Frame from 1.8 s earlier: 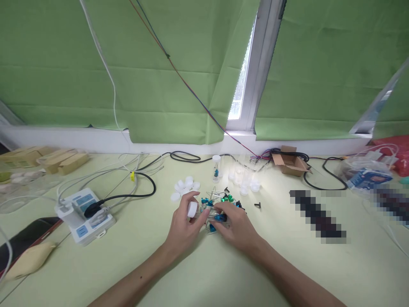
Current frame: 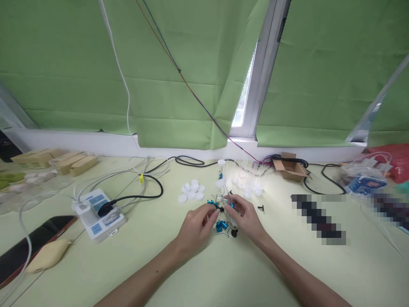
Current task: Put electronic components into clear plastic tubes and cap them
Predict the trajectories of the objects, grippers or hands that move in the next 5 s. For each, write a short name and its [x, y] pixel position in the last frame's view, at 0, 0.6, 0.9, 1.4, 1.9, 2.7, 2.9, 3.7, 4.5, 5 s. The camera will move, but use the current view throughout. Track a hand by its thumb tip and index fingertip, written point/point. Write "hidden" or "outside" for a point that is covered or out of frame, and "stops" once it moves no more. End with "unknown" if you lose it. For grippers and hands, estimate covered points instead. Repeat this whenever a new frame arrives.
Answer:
white-capped clear tube with blue component: [227, 200] [217, 217] [217, 217] [216, 215] [228, 183] [218, 181] [218, 180] [200, 175] [199, 176] [202, 177]
left hand: [216, 213]/[217, 216] [207, 205]/[211, 193] [206, 207]/[210, 194] [203, 206]/[205, 192] [216, 220]/[222, 219] [217, 222]/[223, 223] stops
right hand: [226, 205]/[223, 199] [215, 224]/[214, 219] [215, 225]/[214, 222] [215, 224]/[215, 214] [224, 184]/[229, 183] [215, 182]/[218, 181] [215, 181]/[219, 180] [217, 183]/[220, 186] [198, 183]/[199, 178] [206, 185]/[208, 183]

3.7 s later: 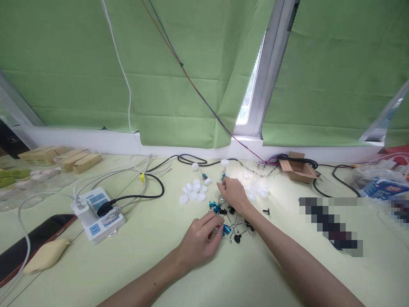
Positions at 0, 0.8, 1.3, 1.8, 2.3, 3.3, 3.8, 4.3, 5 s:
white-capped clear tube with blue component: [203, 175] [201, 175] [204, 177] [210, 179] [217, 179] stops
empty clear plastic tube: hidden hidden hidden hidden hidden [255, 188] [254, 188] [254, 187] [239, 198]
left hand: [220, 226]/[226, 227] [219, 226]/[225, 227] [221, 229]/[227, 230] [221, 228]/[228, 229] [222, 230]/[229, 231] [223, 230]/[229, 232] [221, 228]/[227, 230] [222, 226]/[229, 225] [225, 224]/[227, 212]
right hand: [220, 183]/[223, 187] [200, 183]/[201, 178] [209, 186]/[210, 183] [213, 189]/[214, 184] [215, 188]/[218, 184] [263, 182]/[264, 184] [248, 193]/[255, 190] [249, 194]/[252, 194] [237, 206]/[239, 200]

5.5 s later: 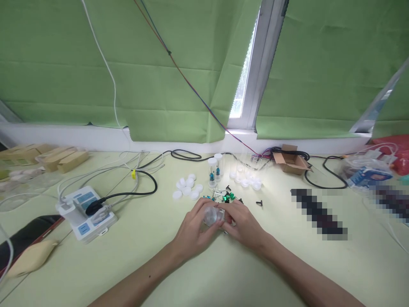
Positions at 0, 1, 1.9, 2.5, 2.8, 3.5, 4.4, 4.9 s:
empty clear plastic tube: [214, 216] [192, 189] stops
left hand: [219, 219]/[221, 208] [199, 196]/[194, 196] [204, 202]/[204, 203] [204, 212]/[206, 219] [204, 210]/[206, 220] [206, 208]/[206, 215] [214, 213]/[217, 218] [211, 211]/[214, 208]
right hand: [221, 217]/[215, 210] [236, 195]/[235, 196] [235, 197]/[235, 196] [235, 198]/[234, 198] [235, 198]/[234, 198] [235, 198]/[234, 198] [224, 211]/[219, 207] [230, 204]/[224, 206]

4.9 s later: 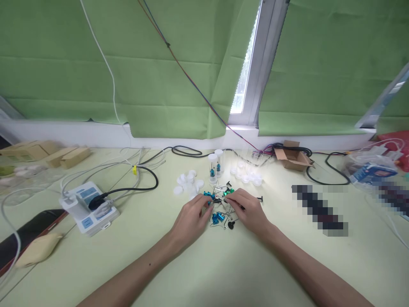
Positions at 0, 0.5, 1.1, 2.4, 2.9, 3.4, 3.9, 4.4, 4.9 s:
small blue metal component: [207, 204] [206, 205] [209, 205] [211, 206] [213, 208] [215, 212] [209, 199] stops
left hand: [211, 206]/[214, 203] [207, 206]/[212, 205] [212, 206]/[214, 206] [214, 207]/[214, 207] [216, 210]/[220, 208] [218, 213]/[225, 210] [212, 201]/[214, 200] [208, 199]/[211, 197] [209, 201]/[212, 199]
right hand: [230, 200]/[224, 201] [232, 196]/[228, 199] [231, 198]/[226, 201] [232, 197]/[228, 201] [231, 198]/[226, 202] [230, 198]/[224, 199] [225, 202]/[222, 201] [213, 220]/[209, 215] [208, 218]/[204, 215]

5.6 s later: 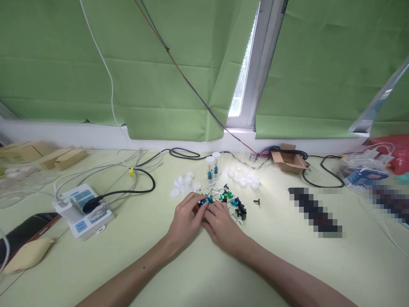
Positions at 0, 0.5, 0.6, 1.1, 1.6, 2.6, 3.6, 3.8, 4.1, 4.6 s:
small blue metal component: [203, 202] [203, 202] [202, 202] [207, 205] [209, 205] [212, 210] stops
left hand: [206, 203]/[209, 201] [206, 203]/[209, 202] [207, 203]/[209, 201] [212, 206]/[212, 205] [215, 207]/[216, 206] [219, 213]/[221, 210] stops
right hand: [203, 221]/[199, 218] [207, 217]/[205, 221] [209, 214]/[207, 220] [218, 204]/[214, 209] stops

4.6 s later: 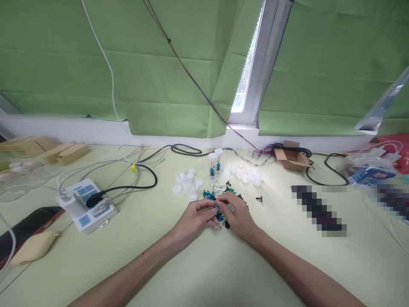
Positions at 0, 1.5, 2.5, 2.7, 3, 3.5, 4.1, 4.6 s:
thin silver metal pin: [216, 200] [214, 196] [212, 193] stops
left hand: [221, 209]/[223, 206] [217, 201]/[218, 205] [213, 198]/[214, 202] stops
right hand: [220, 202]/[216, 206] [226, 196]/[222, 194] [216, 214]/[216, 217] [215, 219]/[214, 221] [212, 221]/[210, 222] [212, 218]/[213, 220] [209, 217]/[211, 215] [211, 216]/[211, 216]

